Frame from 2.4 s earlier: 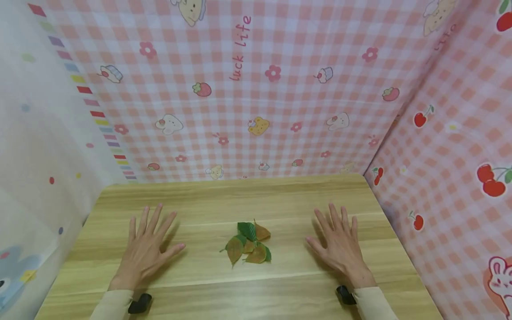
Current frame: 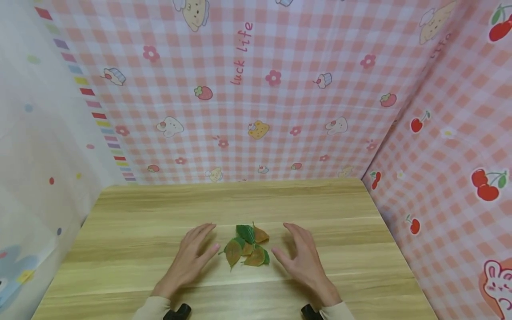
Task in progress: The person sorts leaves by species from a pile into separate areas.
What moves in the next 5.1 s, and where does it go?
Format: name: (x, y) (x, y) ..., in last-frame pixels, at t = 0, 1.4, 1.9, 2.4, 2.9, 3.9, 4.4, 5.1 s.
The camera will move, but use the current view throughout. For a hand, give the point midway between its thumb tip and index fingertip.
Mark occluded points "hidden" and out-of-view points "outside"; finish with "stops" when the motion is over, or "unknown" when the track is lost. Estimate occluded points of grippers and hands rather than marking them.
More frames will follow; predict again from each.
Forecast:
broad green leaf: (244, 232) (244, 232) (247, 233) (246, 231) (247, 233) (246, 230) (239, 226) (215, 222)
left hand: (217, 231) (237, 224) (243, 224) (246, 227) (248, 227) (240, 226) (233, 223) (213, 218)
right hand: (276, 232) (261, 246) (261, 248) stops

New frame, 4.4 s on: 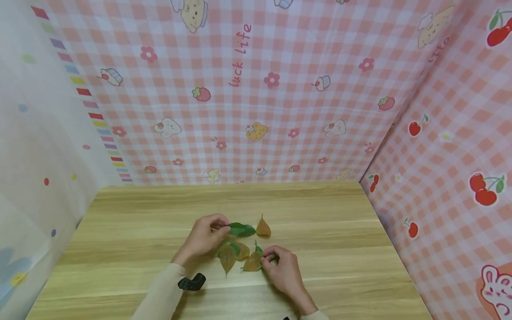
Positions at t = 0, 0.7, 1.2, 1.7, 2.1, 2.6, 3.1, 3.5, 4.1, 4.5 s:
broad green leaf: (237, 228) (212, 224) (205, 229) (201, 232) (195, 235) (186, 233) (173, 231) (161, 228) (143, 220) (139, 222)
left hand: (230, 225) (210, 220) (203, 220) (200, 225) (196, 229) (188, 231) (171, 230) (158, 228) (142, 223) (138, 223)

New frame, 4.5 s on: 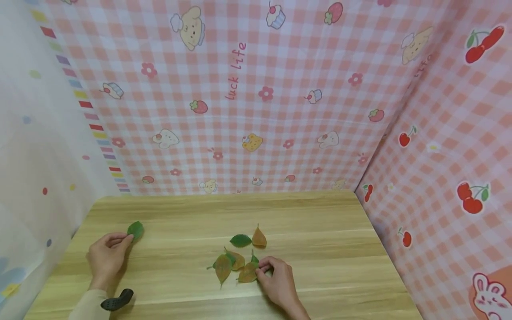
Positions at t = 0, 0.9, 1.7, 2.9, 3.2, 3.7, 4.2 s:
small orange leaf: (248, 274) (248, 274) (248, 273) (266, 259) (270, 256) (271, 254) (274, 250)
right hand: (255, 265) (255, 265) (255, 264) (272, 249) (274, 248) (275, 249) (278, 249)

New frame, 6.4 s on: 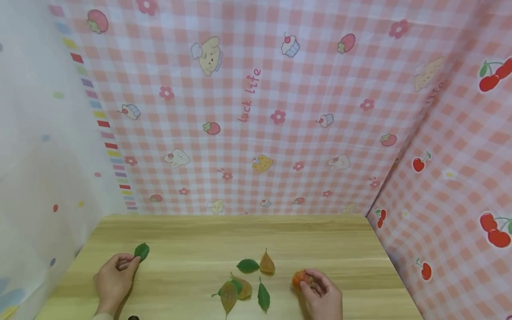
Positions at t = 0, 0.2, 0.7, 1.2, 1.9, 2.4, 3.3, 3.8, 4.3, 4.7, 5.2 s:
small orange leaf: (299, 279) (299, 277) (304, 269) (306, 261) (301, 256) (297, 249) (294, 244) stops
right hand: (298, 271) (299, 270) (302, 266) (305, 257) (300, 251) (295, 243) (292, 238) (292, 237) (293, 236) (296, 238) (296, 248)

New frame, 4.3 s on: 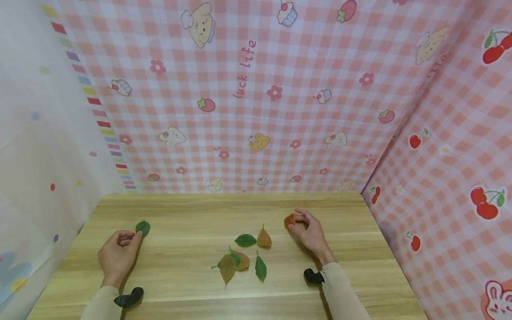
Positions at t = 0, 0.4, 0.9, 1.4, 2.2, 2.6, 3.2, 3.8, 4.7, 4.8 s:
round orange leaf: (243, 261) (243, 261) (243, 261) (243, 261) (243, 261) (243, 261) (242, 262) (244, 259) (261, 259) (262, 258)
left hand: (142, 230) (138, 229) (145, 231) (182, 238) (217, 251) (217, 259) (216, 263) stops
right hand: (289, 214) (292, 217) (292, 225) (276, 239) (250, 260) (245, 262) (244, 263) (248, 261) (265, 247) (266, 247)

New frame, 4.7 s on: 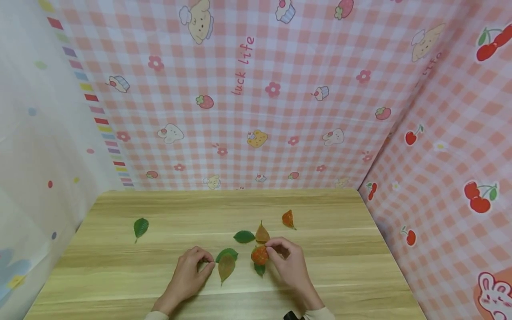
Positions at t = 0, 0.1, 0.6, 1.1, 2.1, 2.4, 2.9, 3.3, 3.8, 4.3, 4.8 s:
round orange leaf: (259, 255) (261, 254) (266, 247) (269, 241) (281, 236) (286, 233) (298, 230) (306, 228) (305, 223) (301, 220) (300, 219)
right hand: (264, 243) (264, 244) (269, 238) (271, 239) (280, 235) (289, 231) (301, 229) (308, 224) (306, 218) (302, 214) (300, 213)

